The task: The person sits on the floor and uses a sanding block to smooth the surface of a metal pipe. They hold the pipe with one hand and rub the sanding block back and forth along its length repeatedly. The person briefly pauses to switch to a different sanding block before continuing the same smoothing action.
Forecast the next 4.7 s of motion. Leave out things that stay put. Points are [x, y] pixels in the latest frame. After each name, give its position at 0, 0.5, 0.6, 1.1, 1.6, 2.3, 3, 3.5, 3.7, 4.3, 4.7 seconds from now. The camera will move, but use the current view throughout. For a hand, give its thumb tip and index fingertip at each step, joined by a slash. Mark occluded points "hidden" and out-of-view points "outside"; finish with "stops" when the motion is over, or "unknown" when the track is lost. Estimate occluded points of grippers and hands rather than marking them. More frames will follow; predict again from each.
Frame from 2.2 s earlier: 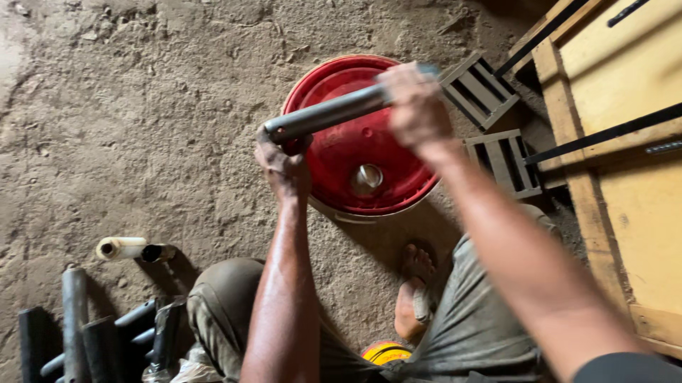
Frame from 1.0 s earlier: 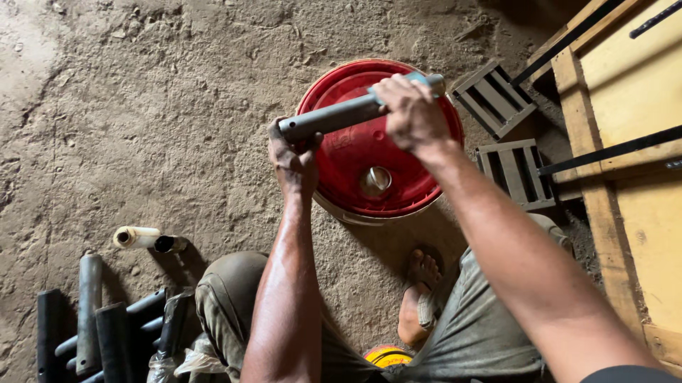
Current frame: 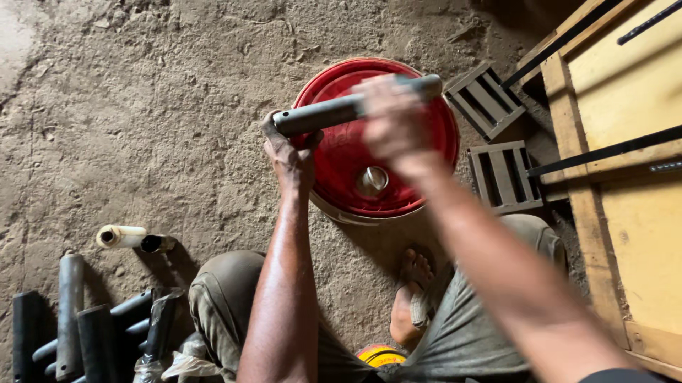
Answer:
teal sanding block: [384, 95] [444, 83] [420, 92] [433, 91] [345, 105] [340, 107] [370, 98] [302, 120] [378, 92] [378, 94] [348, 103]
left hand: [317, 136]/[276, 114] [322, 135]/[276, 114] [322, 134]/[279, 114] [320, 138]/[281, 118] [319, 138]/[281, 118] [319, 138]/[278, 120] [320, 134]/[282, 116] [274, 129]/[275, 117] [311, 132]/[282, 117] [316, 131]/[284, 118] [317, 134]/[279, 115]
right hand: [370, 91]/[361, 93] [428, 77]/[421, 80] [405, 84]/[398, 93] [413, 80]/[409, 93] [334, 106]/[328, 106] [337, 109]/[329, 105] [347, 113]/[343, 115] [296, 121]/[295, 109] [360, 99]/[357, 94] [362, 102]/[354, 102] [342, 103]/[335, 100]

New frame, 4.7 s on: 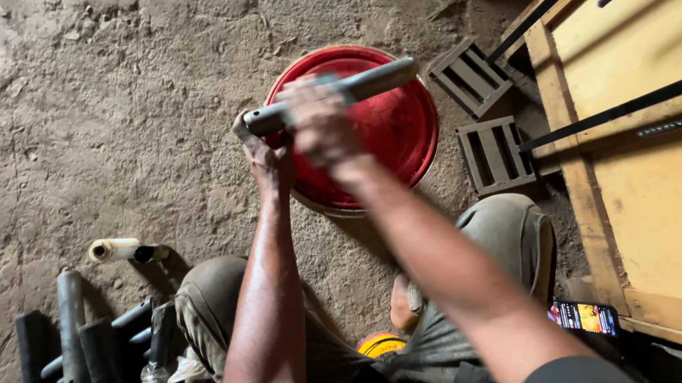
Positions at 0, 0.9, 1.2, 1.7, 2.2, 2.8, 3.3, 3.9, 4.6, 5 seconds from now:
teal sanding block: [315, 98] [317, 96] [392, 73] [408, 72] [318, 97] [335, 94] [409, 76] [406, 72] [397, 78] [333, 98]
right hand: [308, 99]/[302, 96] [305, 100]/[301, 97] [372, 66]/[368, 82] [400, 74]/[390, 74] [308, 95]/[308, 101] [311, 88]/[308, 95] [398, 76]/[388, 81] [387, 68]/[385, 82] [381, 78]/[377, 72] [309, 93]/[306, 107]

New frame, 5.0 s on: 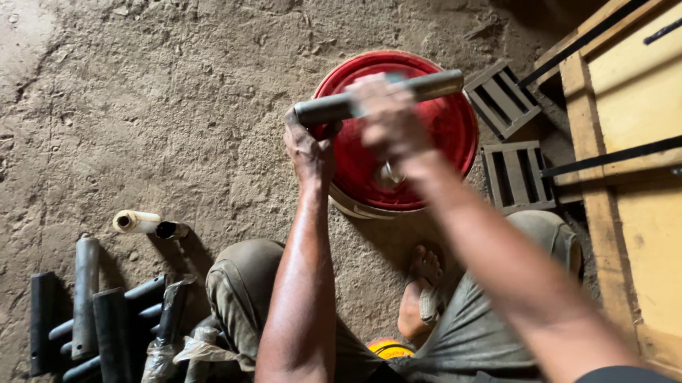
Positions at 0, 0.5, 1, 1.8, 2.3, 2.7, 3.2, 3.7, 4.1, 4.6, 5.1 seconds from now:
teal sanding block: [378, 94] [331, 108] [345, 101] [349, 102] [320, 113] [435, 82] [453, 75] [385, 89] [323, 108] [402, 86] [448, 79]
left hand: [337, 124]/[299, 108] [298, 114]/[305, 107] [295, 116]/[304, 109] [326, 126]/[298, 111] [324, 119]/[293, 102] [339, 120]/[301, 112] [340, 120]/[297, 106] [335, 119]/[300, 108] [307, 116]/[300, 108] [339, 121]/[301, 110] [339, 121]/[303, 107]
right hand: [356, 86]/[351, 100] [321, 122]/[314, 108] [336, 100]/[336, 92] [346, 96]/[345, 101] [300, 116]/[303, 107] [417, 76]/[413, 88] [420, 73]/[420, 87] [372, 87]/[366, 85] [312, 108]/[315, 101] [378, 80]/[374, 88] [424, 73]/[423, 85]

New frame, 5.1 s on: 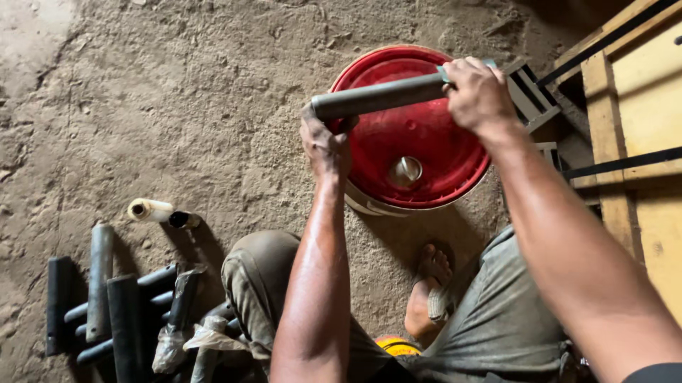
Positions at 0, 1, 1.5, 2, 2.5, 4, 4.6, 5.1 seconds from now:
teal sanding block: [467, 74] [350, 101] [354, 92] [434, 80] [484, 68] [381, 85] [384, 80] [476, 72]
left hand: [354, 113]/[317, 98] [306, 110]/[321, 106] [308, 109]/[316, 104] [353, 118]/[316, 108] [352, 112]/[320, 99] stops
right hand: [443, 67]/[440, 79] [332, 100]/[332, 102] [332, 93]/[334, 96] [410, 85]/[397, 77] [456, 69]/[453, 61] [363, 93]/[362, 90] [387, 85]/[381, 71] [450, 76]/[448, 67]

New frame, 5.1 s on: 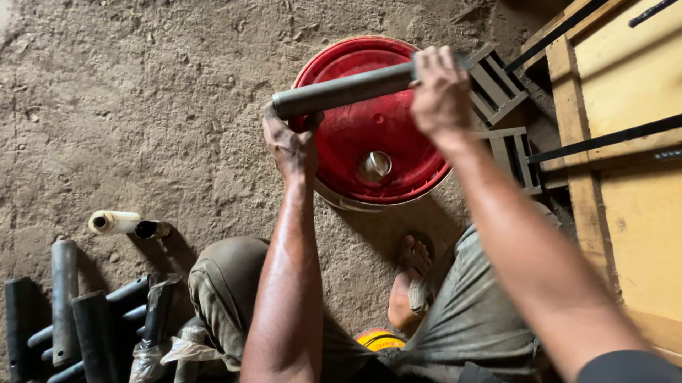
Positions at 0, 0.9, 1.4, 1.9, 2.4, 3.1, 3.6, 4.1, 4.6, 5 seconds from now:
teal sanding block: [439, 64] [298, 102] [369, 76] [437, 62] [423, 64] [434, 59] [376, 71] [300, 98] [343, 84] [441, 60]
left hand: [320, 110]/[281, 99] [305, 110]/[278, 98] [319, 111]/[284, 101] [321, 109]/[280, 100] [319, 112]/[278, 100] [321, 110]/[281, 96] [320, 110]/[281, 97] [322, 115]/[289, 100] [321, 107]/[280, 90] [314, 113]/[285, 100]
right hand: [413, 69]/[411, 60] [281, 105]/[280, 92] [358, 81]/[349, 68] [418, 52]/[417, 56] [408, 57]/[405, 72] [417, 55]/[414, 69] [355, 69]/[349, 77] [287, 101]/[288, 105] [329, 85]/[323, 85] [423, 58]/[415, 68]

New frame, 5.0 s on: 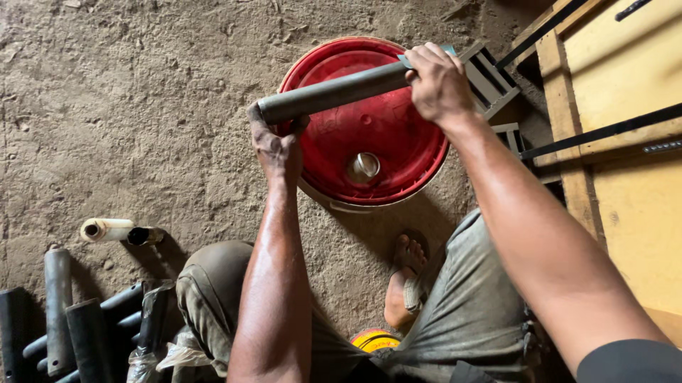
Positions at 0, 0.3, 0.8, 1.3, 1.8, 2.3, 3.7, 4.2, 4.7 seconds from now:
teal sanding block: [427, 60] [308, 98] [341, 80] [414, 65] [420, 63] [353, 80] [428, 58] [383, 72] [312, 95]
right hand: [409, 58]/[402, 69] [293, 98]/[290, 90] [339, 80]/[335, 80] [398, 63]/[392, 75] [409, 59]/[401, 73] [325, 88]/[325, 87] [410, 56]/[406, 70] [399, 71]/[391, 75] [313, 100]/[304, 87]

